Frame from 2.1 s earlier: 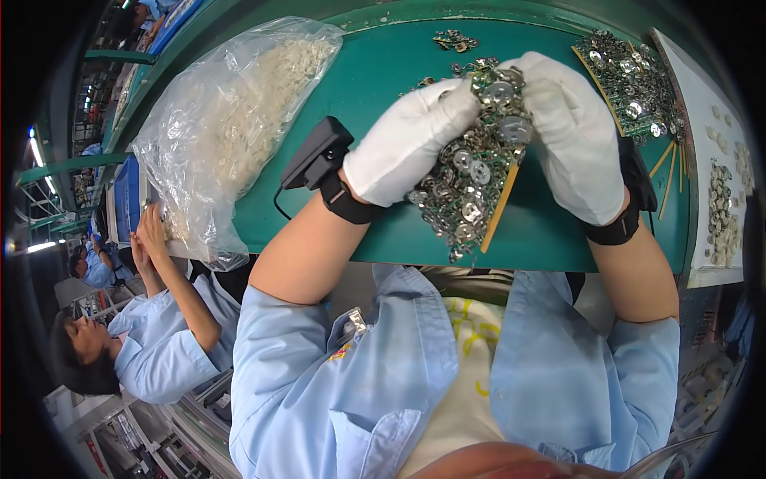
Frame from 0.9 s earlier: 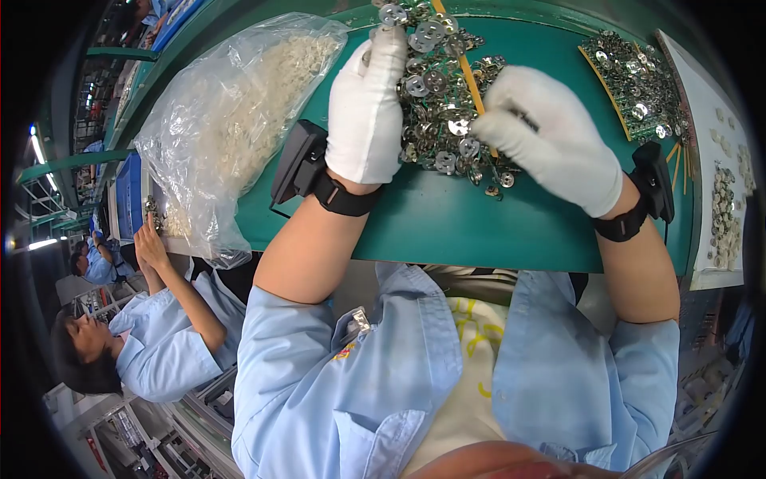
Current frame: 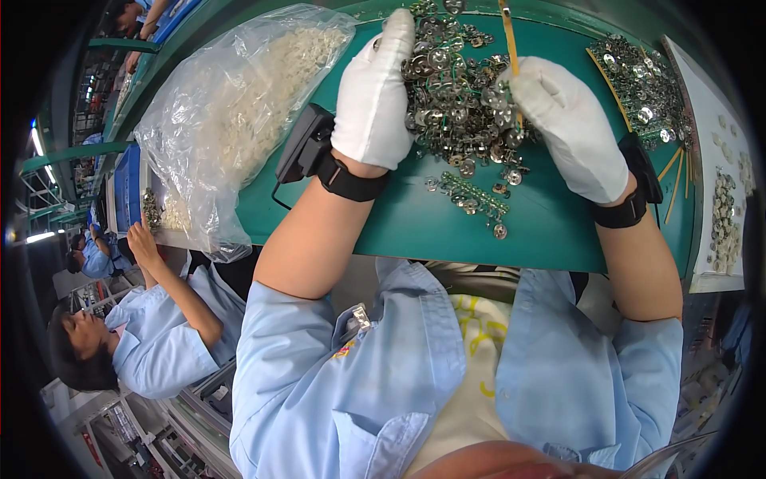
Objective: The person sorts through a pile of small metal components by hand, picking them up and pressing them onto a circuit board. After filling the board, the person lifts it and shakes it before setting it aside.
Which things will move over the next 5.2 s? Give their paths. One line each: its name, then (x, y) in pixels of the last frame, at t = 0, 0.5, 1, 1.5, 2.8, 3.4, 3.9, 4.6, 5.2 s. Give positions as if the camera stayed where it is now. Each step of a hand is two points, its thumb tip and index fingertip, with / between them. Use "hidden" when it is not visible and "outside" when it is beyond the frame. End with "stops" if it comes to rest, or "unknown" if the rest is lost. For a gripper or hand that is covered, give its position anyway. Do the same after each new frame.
green circuit board panel with metal discs: (440, 78) (424, 83) hidden hidden hidden hidden hidden hidden hidden
yellow circuit board edge strip: (512, 57) (522, 50) (501, 69) (500, 70) (465, 44) (465, 41) (475, 28) (478, 61) (556, 22)
left hand: (426, 19)/(449, 22) (414, 39)/(407, 54) (475, 86)/(462, 62) (497, 92)/(488, 86) (465, 64)/(484, 70) (390, 19)/(439, 30) (384, 8)/(446, 26) (445, 51)/(461, 66) (424, 31)/(449, 51)
right hand: (508, 83)/(506, 104) (509, 70)/(521, 87) (501, 89)/(516, 104) (494, 94)/(491, 109) (507, 76)/(499, 95) (509, 80)/(508, 84) (524, 61)/(515, 67) (487, 90)/(495, 91) (566, 44)/(557, 31)

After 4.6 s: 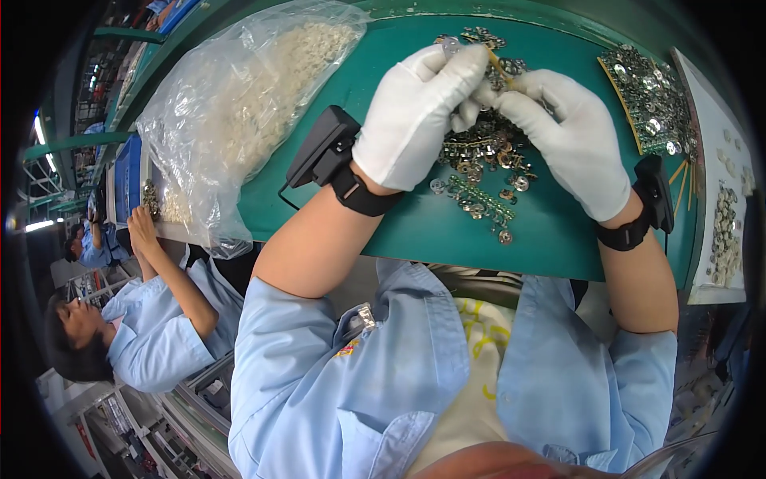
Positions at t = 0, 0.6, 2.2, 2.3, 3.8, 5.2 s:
yellow circuit board edge strip: (498, 67) (575, 33) hidden hidden hidden hidden
left hand: (467, 55)/(480, 71) (447, 33)/(468, 55) (490, 68)/(486, 65) (493, 71)/(487, 69) (505, 79)/(506, 91) (513, 95)/(499, 114)
right hand: (505, 97)/(511, 98) (583, 56)/(574, 42) (505, 119)/(496, 74) (508, 117)/(499, 71) (523, 99)/(515, 72) (536, 89)/(531, 82)

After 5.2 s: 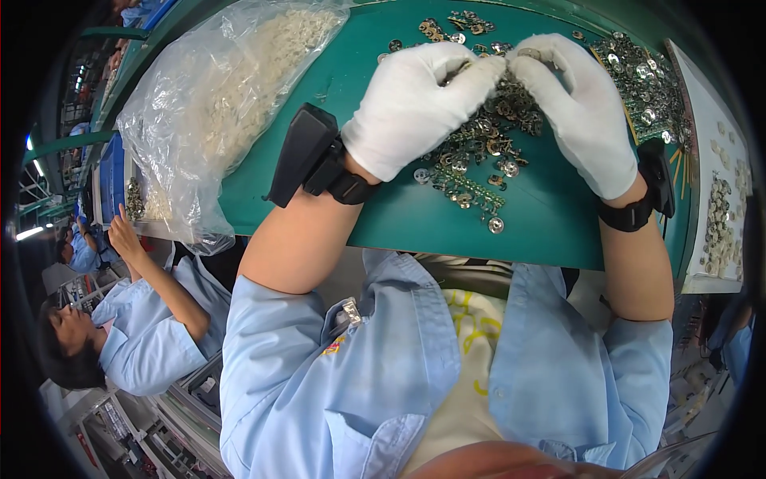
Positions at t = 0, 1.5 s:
left hand: (499, 75)/(484, 96) (487, 66)/(467, 15)
right hand: (523, 69)/(517, 63) (522, 59)/(510, 45)

